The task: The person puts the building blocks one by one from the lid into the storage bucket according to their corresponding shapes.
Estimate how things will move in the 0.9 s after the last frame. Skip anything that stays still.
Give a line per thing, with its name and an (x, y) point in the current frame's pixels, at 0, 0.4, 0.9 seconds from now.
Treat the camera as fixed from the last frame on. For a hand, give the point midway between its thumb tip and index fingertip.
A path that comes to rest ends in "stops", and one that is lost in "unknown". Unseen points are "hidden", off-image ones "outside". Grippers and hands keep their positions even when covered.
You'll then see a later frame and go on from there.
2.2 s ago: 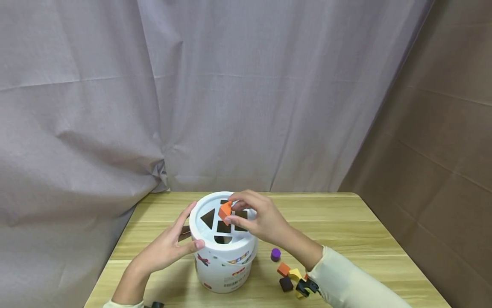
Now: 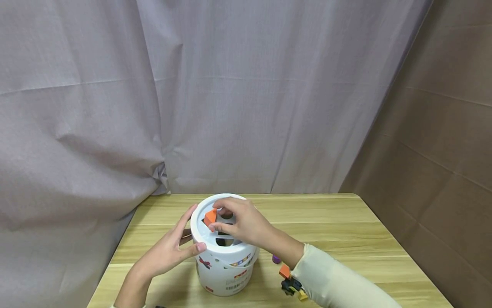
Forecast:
right hand: (220, 219) (219, 215) (233, 214)

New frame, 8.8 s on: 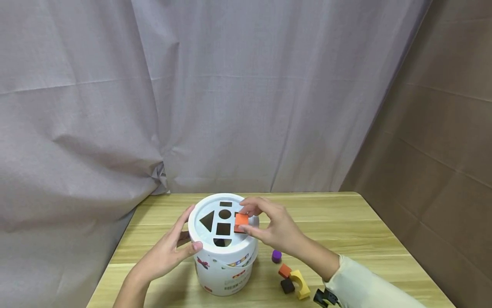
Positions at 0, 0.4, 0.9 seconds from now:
orange cube block: (241, 222) (238, 223) (231, 225)
right hand: (249, 216) (245, 217) (238, 218)

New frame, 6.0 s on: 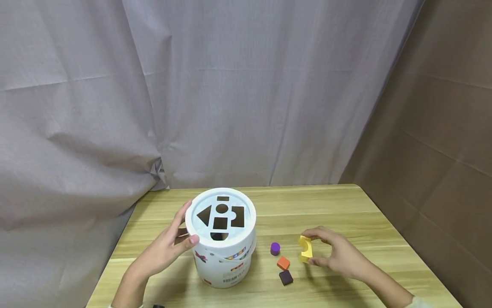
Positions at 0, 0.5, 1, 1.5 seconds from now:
yellow arch block: (307, 248) (296, 228) (277, 218) (264, 212)
right hand: (312, 247) (303, 228) (285, 216) (274, 210)

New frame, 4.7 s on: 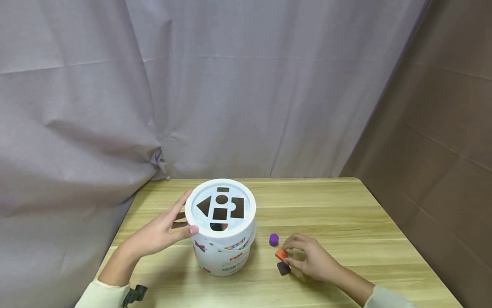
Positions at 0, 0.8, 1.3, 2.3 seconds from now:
flat orange square block: (281, 254) (280, 253) (284, 239) (267, 205)
right hand: (290, 255) (287, 254) (291, 238) (277, 201)

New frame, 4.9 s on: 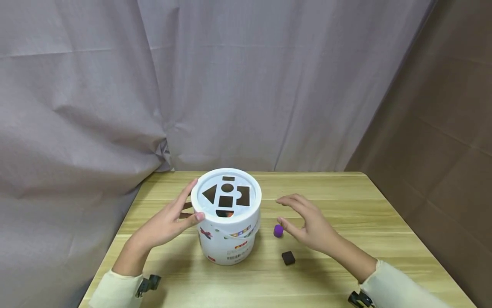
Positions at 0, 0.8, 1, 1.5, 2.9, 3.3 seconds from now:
dark brown square block: (288, 258) (288, 258) (288, 260) (292, 255) (281, 202) (268, 198)
right hand: (285, 210) (295, 259) (295, 262) (299, 255) (291, 201) (278, 197)

